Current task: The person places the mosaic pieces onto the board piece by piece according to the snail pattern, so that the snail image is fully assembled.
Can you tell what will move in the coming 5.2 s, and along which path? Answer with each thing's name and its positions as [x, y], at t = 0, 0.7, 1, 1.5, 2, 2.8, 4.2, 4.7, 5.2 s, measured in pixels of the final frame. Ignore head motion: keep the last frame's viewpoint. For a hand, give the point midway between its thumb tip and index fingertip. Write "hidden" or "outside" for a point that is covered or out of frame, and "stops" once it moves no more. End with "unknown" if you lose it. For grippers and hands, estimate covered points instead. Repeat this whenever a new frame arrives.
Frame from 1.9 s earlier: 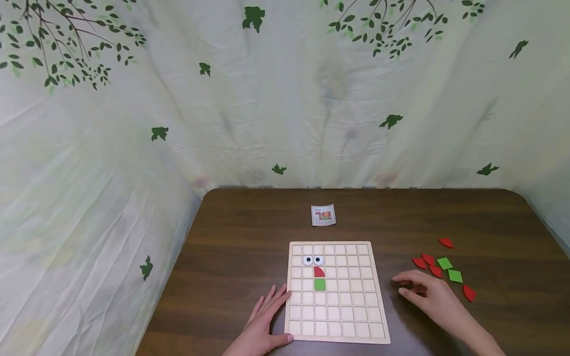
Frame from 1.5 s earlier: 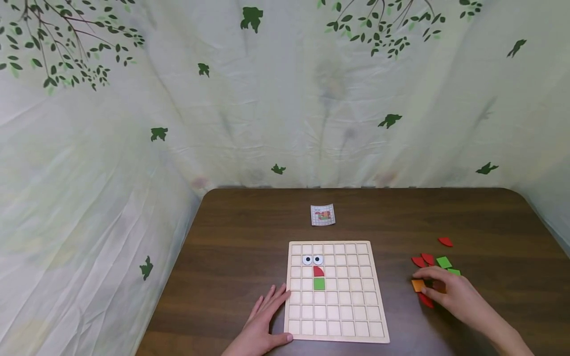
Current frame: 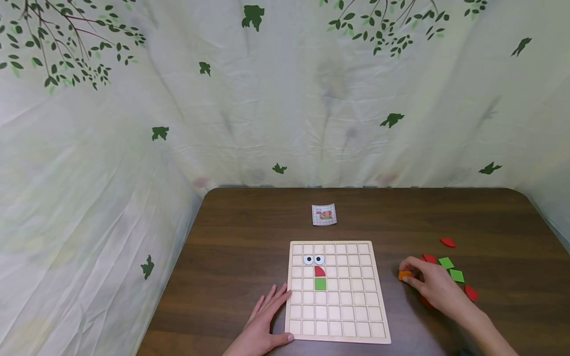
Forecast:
orange square tile: [405, 275] [389, 267] [380, 265] [362, 268] [349, 266] [343, 270] stops
right hand: [393, 277] [378, 270] [370, 269] [351, 270] [337, 268] [332, 271] [390, 285] [414, 289] [422, 286]

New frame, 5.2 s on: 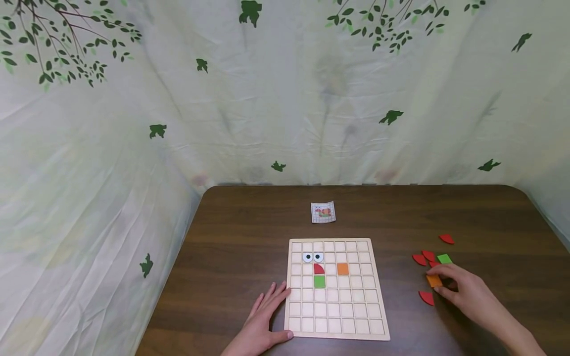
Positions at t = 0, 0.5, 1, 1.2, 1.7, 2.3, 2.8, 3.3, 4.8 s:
orange square tile: [434, 281] [427, 281] [415, 274] [404, 269] [376, 264] [347, 275] [343, 278] [343, 282] [345, 282]
right hand: [421, 283] [415, 283] [403, 276] [393, 271] [368, 266] [340, 274] [335, 277] [336, 281] [412, 259]

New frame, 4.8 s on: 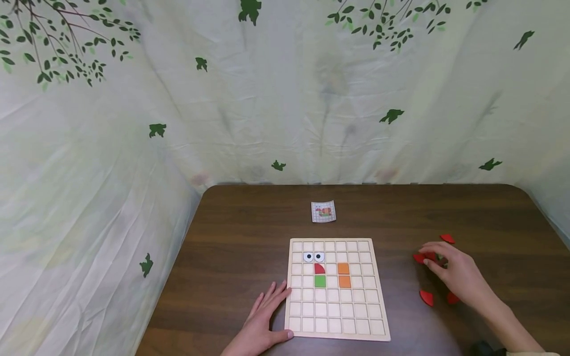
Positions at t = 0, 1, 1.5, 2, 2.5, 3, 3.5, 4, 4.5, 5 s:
red quarter-circle tile: [429, 256] [427, 253] [426, 253] [416, 250] [394, 254] [376, 256] [361, 263] [355, 266] stops
right hand: [412, 259] [415, 254] [412, 256] [402, 252] [382, 255] [364, 257] [353, 263] [346, 266] [345, 270] [353, 270]

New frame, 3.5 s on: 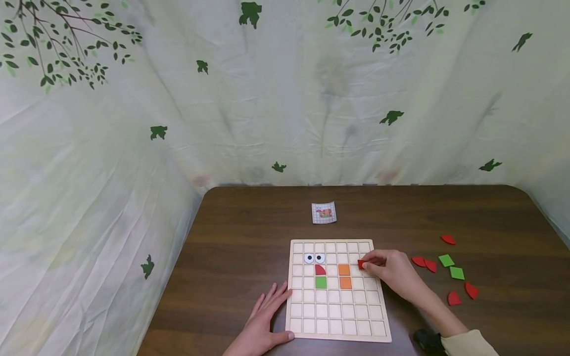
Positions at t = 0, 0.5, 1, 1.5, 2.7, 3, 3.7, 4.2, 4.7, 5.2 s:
red quarter-circle tile: [419, 261] [419, 261] [419, 261] [419, 261] [419, 261] [417, 261] [411, 261] [401, 261] [384, 265] [372, 269]
right hand: [353, 264] [347, 267] [346, 271] [353, 271] [412, 253] [409, 259] [402, 262] [395, 262] [376, 267] [360, 271]

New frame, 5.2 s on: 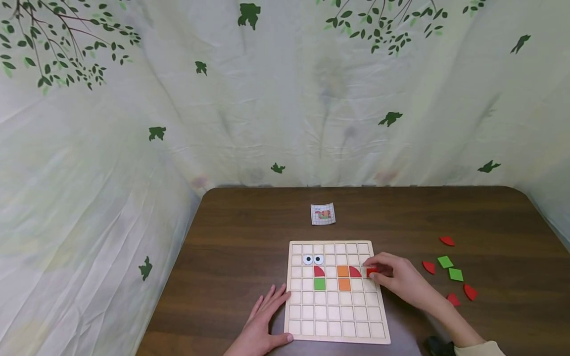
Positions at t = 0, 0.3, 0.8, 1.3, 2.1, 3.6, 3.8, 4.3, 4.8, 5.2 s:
red quarter-circle tile: [371, 271] [363, 274] [360, 281] [356, 283] stops
red quarter-circle tile: [428, 267] [428, 267] [428, 267] [428, 267] [428, 267] [428, 266] [428, 267] [420, 267] [407, 262] [390, 260]
right hand: [359, 273] [355, 273] [350, 282] [348, 285] [348, 285] [417, 267] [415, 270] [406, 271] [394, 264] [379, 261]

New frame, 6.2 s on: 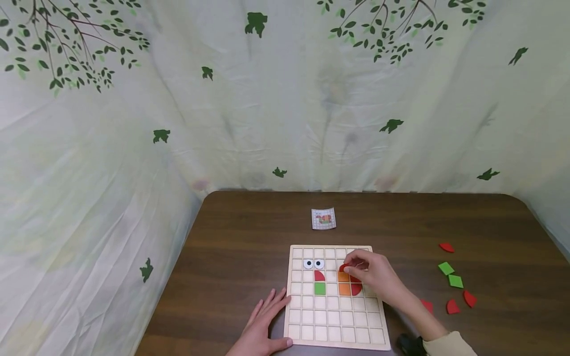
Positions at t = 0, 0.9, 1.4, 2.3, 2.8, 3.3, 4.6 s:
red quarter-circle tile: [344, 268] [311, 271] [308, 275] stops
right hand: [335, 268] [302, 270] [299, 273] [304, 272] [323, 269] [348, 269] [430, 264]

